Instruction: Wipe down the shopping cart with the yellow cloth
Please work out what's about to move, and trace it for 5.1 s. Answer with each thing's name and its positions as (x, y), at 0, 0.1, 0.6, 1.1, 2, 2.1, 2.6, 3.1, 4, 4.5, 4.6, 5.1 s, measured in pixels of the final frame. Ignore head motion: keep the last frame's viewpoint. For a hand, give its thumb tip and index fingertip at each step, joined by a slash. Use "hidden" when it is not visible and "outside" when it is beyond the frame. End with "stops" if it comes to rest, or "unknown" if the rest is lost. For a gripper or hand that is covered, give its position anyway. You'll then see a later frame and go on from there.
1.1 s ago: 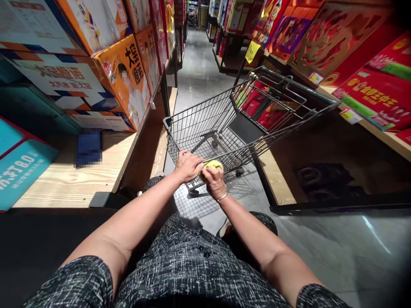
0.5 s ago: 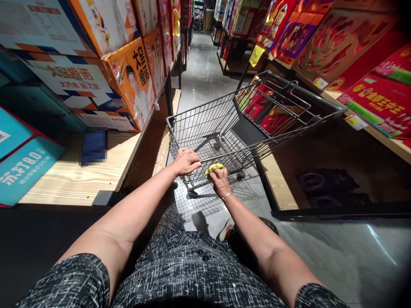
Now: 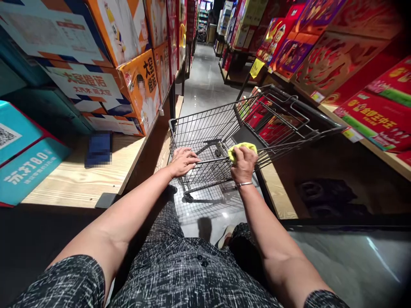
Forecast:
yellow cloth: (242, 151) (231, 153) (252, 149) (201, 167) (210, 177) (212, 172) (207, 169) (236, 149) (224, 144) (256, 142) (244, 141) (248, 142)
black wire shopping cart: (239, 137) (238, 138) (237, 138) (237, 137) (234, 134) (234, 134) (234, 134) (235, 134) (235, 133) (232, 134) stops
left hand: (195, 166)/(201, 163) (195, 165)/(200, 163) (194, 169)/(200, 162) (188, 164)/(196, 155) (189, 164)/(195, 154) (188, 159)/(192, 153) (190, 161)/(193, 148) (190, 156)/(191, 148) (199, 157)/(200, 147) (201, 154)/(200, 147) (201, 154)/(200, 146) (207, 153)/(209, 147)
right hand: (234, 161)/(230, 150) (224, 162)/(218, 152) (245, 158)/(242, 145) (198, 176)/(191, 172) (210, 183)/(203, 179) (213, 179)/(205, 175) (207, 176)/(201, 171) (230, 160)/(229, 149) (221, 152)/(218, 139) (259, 144)/(257, 138) (246, 144)/(244, 139) (244, 151)/(244, 139)

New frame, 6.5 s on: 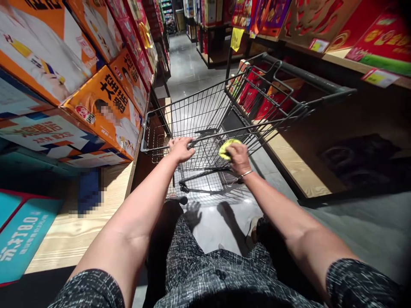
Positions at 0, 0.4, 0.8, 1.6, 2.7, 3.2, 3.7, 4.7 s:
yellow cloth: (229, 149) (225, 158) (276, 119) (270, 132) (251, 154) (257, 151) (254, 160) (299, 131)
black wire shopping cart: (222, 121) (222, 124) (221, 130) (219, 134) (223, 130) (222, 133) (223, 132) (219, 137)
left hand: (195, 149)/(196, 140) (212, 148)/(213, 137) (210, 152)/(213, 140) (216, 153)/(218, 139) (222, 155)/(223, 142) (220, 156)/(223, 142) (220, 156)/(221, 144) (219, 159)/(221, 148)
right hand: (231, 155)/(224, 148) (230, 163)/(222, 158) (268, 133)/(273, 116) (266, 146)/(268, 129) (249, 165)/(246, 154) (260, 161)/(255, 150) (254, 170)/(252, 159) (288, 144)/(283, 128)

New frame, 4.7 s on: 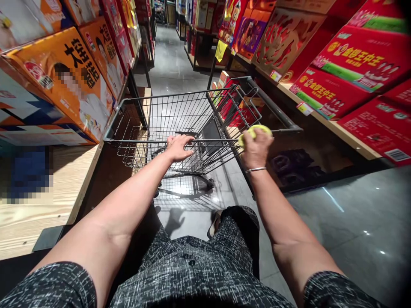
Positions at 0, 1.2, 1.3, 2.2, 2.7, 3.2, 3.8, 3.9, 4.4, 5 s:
yellow cloth: (254, 134) (232, 158) (261, 142) (288, 138) (281, 150) (259, 157) (265, 112) (261, 113) (234, 123) (259, 132)
black wire shopping cart: (195, 131) (193, 130) (193, 130) (195, 131) (202, 134) stops
left hand: (193, 151)/(195, 142) (197, 147)/(195, 141) (197, 147)/(195, 141) (195, 138)/(194, 142) (197, 139)/(197, 132) (233, 157)/(231, 146) (219, 156)/(213, 146) (218, 156)/(213, 146) (214, 157)/(208, 148) (222, 152)/(229, 130)
right hand: (246, 144)/(244, 130) (234, 166)/(231, 155) (256, 155)/(258, 143) (291, 142)/(282, 133) (285, 159)/(276, 142) (255, 165)/(247, 149) (266, 113)/(261, 113) unknown

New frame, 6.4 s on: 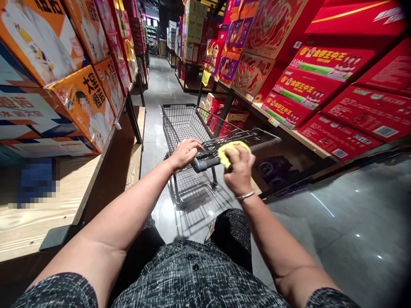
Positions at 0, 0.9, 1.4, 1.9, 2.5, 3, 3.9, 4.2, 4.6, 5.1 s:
yellow cloth: (231, 152) (251, 149) (204, 146) (204, 145) (242, 131) (224, 136) (237, 139) (232, 146) (222, 144) (208, 161)
black wire shopping cart: (196, 140) (195, 140) (191, 140) (190, 138) (188, 137) (185, 140) (182, 143) (178, 144) (177, 144) (175, 143)
left hand: (195, 150)/(203, 152) (167, 144)/(178, 138) (190, 152)/(183, 153) (196, 161)/(195, 145) (185, 155)/(186, 147) (179, 154)/(171, 151) (187, 163)/(189, 147) (180, 152)/(175, 145) (168, 143)/(172, 138) (170, 143)/(168, 140)
right hand: (228, 167)/(223, 148) (243, 159)/(247, 144) (210, 153)/(201, 147) (209, 152)/(201, 145) (243, 140)/(236, 131) (227, 139)/(220, 138) (240, 144)/(231, 144) (239, 156)/(228, 149) (227, 152)/(219, 143) (207, 167)/(199, 155)

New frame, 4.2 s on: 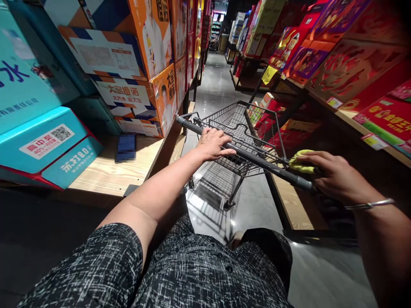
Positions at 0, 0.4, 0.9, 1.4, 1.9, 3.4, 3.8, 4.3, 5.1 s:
yellow cloth: (302, 161) (290, 156) (275, 171) (222, 139) (259, 162) (261, 146) (260, 152) (245, 150) (230, 134)
black wire shopping cart: (235, 144) (234, 143) (235, 143) (232, 137) (235, 136) (238, 135) (241, 137) (264, 147) (277, 170)
left hand: (236, 152)/(230, 144) (225, 141)/(229, 137) (227, 141)/(223, 138) (216, 129)/(221, 133) (218, 135)/(222, 137) (252, 167)/(239, 161) (249, 170)/(238, 163) (227, 152)/(229, 151) (217, 136)/(207, 141)
right hand: (312, 175)/(295, 163) (294, 166)/(285, 153) (272, 178)/(266, 162) (219, 155)/(216, 158) (257, 172)/(252, 162) (262, 152)/(255, 146) (262, 158)/(255, 156) (252, 161)/(239, 151) (226, 141)/(225, 129)

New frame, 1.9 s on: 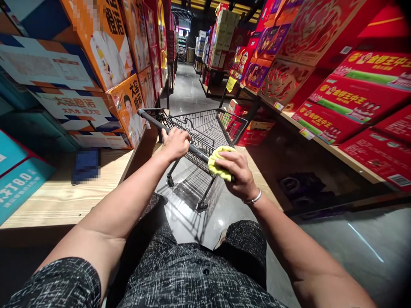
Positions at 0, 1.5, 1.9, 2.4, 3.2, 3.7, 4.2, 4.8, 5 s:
yellow cloth: (220, 162) (226, 147) (226, 153) (213, 152) (197, 139) (216, 155) (203, 153) (216, 160) (209, 159)
black wire shopping cart: (202, 140) (205, 140) (207, 141) (227, 148) (239, 166) (238, 161) (232, 163) (227, 166) (225, 168)
left hand: (187, 141)/(191, 142) (219, 167)/(208, 163) (217, 170)/(207, 165) (196, 156)/(198, 155) (185, 142)/(177, 148) (182, 143)/(172, 145) (184, 144)/(179, 145) (181, 139)/(169, 127) (192, 144)/(178, 135)
right hand: (221, 171)/(214, 163) (227, 152)/(220, 148) (228, 157)/(222, 156) (220, 161)/(209, 153) (194, 146)/(192, 135) (217, 160)/(211, 154) (204, 157)/(198, 152) (219, 165)/(215, 160) (213, 166)/(209, 162)

